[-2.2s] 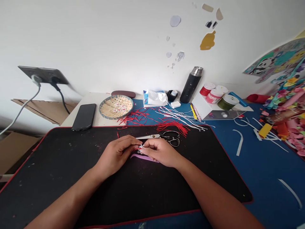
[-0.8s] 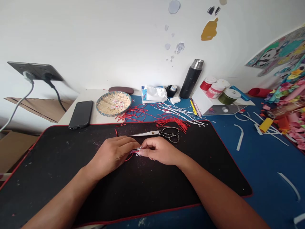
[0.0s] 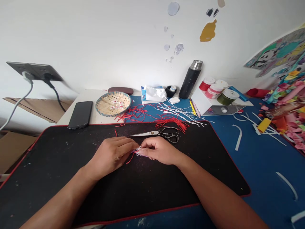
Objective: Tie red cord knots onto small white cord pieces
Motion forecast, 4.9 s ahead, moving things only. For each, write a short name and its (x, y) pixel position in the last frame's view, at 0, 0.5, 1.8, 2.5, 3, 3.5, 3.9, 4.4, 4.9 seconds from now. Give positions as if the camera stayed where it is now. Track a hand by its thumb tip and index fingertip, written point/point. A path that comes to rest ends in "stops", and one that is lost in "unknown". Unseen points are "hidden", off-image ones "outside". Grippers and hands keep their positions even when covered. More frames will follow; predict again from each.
small white looped cord piece with red knot: (139, 151) (138, 149) (138, 148) (138, 147) (137, 144) (136, 144) (136, 144) (134, 144) (132, 141)
left hand: (133, 148)/(141, 149) (134, 146)/(140, 147) (135, 145)/(138, 147) (139, 147)/(140, 143) (137, 145)/(135, 144) (138, 145)/(139, 141) (139, 145)/(141, 142) (138, 144)/(139, 140) (135, 142)/(136, 135)
right hand: (137, 152)/(141, 155) (136, 152)/(141, 154) (137, 150)/(141, 153) (136, 150)/(141, 153) (138, 147)/(140, 151) (139, 142)/(141, 147) (139, 143)/(140, 148) (136, 143)/(138, 146) (171, 137)/(167, 133)

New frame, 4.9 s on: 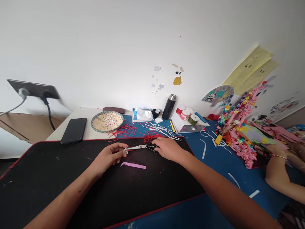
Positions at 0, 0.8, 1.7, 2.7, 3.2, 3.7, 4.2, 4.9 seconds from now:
small white looped cord piece with red knot: (125, 152) (125, 152) (120, 145) (118, 143) stops
metal scissors with dark handles: (144, 146) (144, 157) (141, 157) (131, 157) (131, 158) (131, 158) (131, 158) (136, 151)
left hand: (129, 152)/(128, 148) (128, 152)/(128, 147) (122, 144)/(122, 140) (120, 142)/(119, 139) (122, 145)/(120, 141) (122, 146)/(120, 140) (122, 146)/(119, 140) (122, 143)/(122, 140)
right hand: (156, 148)/(153, 146) (154, 170)/(153, 167) (142, 169)/(141, 161) (132, 177)/(129, 161) (134, 180)/(129, 163) (135, 178)/(129, 163) (136, 177)/(128, 163) (135, 165)/(133, 156)

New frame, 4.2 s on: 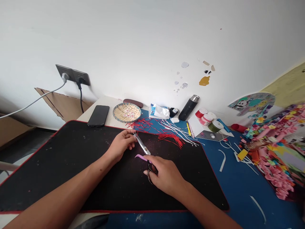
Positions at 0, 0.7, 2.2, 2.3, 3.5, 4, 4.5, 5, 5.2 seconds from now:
small white looped cord piece with red knot: (135, 135) (137, 135) (148, 146) (147, 146) (145, 145) (130, 129) stops
metal scissors with dark handles: (146, 152) (152, 146) (153, 142) (153, 142) (153, 140) (147, 147) (144, 148) stops
left hand: (139, 138)/(136, 132) (140, 136)/(139, 132) (149, 148)/(148, 145) (149, 148)/(149, 147) (146, 144)/(144, 145) (130, 129)/(129, 130) (134, 131)/(131, 133) (136, 132)/(133, 134) (136, 132)/(133, 134)
right hand: (148, 172)/(142, 156) (149, 159)/(147, 151) (149, 146)/(149, 149) (149, 147)/(148, 149) (149, 143)/(148, 145) (145, 163)/(145, 151) (142, 168)/(141, 154) (141, 170)/(139, 153) (140, 170)/(138, 154)

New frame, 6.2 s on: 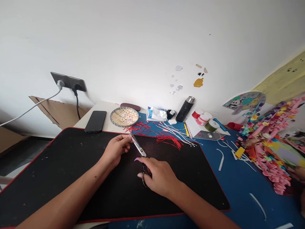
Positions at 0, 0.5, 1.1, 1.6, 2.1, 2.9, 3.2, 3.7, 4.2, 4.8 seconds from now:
small white looped cord piece with red knot: (130, 135) (131, 136) (136, 138) (142, 144) (148, 150) (146, 147) (146, 148) (147, 151) (147, 151) (146, 149)
metal scissors with dark handles: (142, 153) (143, 154) (150, 146) (158, 148) (155, 140) stops
left hand: (134, 138)/(131, 139) (134, 137)/(132, 140) (139, 139)/(136, 142) (144, 144)/(142, 145) (149, 151)/(148, 150) (148, 147)/(144, 151) (148, 147)/(145, 151) (149, 150)/(146, 155) (148, 152)/(146, 155) (152, 150)/(146, 152)
right hand: (140, 174)/(137, 160) (142, 175)/(137, 163) (150, 163)/(146, 152) (165, 162)/(157, 158) (150, 155)/(147, 154) (148, 147)/(147, 152) (146, 152)/(145, 157) (148, 150)/(146, 152) (147, 153)/(148, 154) (148, 148)/(146, 149)

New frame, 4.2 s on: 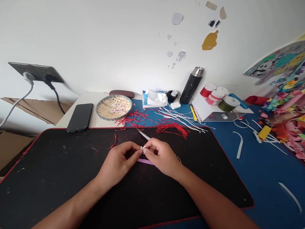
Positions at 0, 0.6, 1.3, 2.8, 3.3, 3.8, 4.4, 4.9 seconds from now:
left hand: (143, 150)/(142, 154) (146, 149)/(141, 150) (146, 150)/(143, 153) (145, 148)/(142, 149) (144, 148)/(141, 143) (145, 149)/(141, 145) (146, 148)/(144, 142) (147, 150)/(144, 146)
right hand: (144, 150)/(145, 152) (143, 146)/(142, 146) (145, 144)/(145, 147) (144, 143)/(144, 145) (145, 143)/(144, 144) (144, 144)/(145, 146) (146, 141)/(145, 145) (145, 144)/(146, 146)

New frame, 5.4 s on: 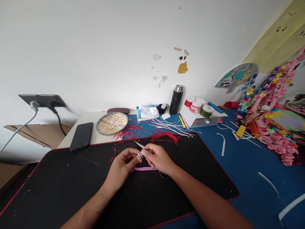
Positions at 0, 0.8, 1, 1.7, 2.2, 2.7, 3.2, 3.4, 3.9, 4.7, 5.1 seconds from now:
left hand: (143, 156)/(141, 154) (136, 150)/(138, 150) (139, 153)/(139, 151) (138, 153)/(138, 151) (136, 153)/(134, 153) (139, 158)/(142, 155) (137, 153)/(137, 150) (139, 154)/(139, 157) (140, 153)/(138, 157) (139, 154)/(138, 160) (138, 154)/(137, 161)

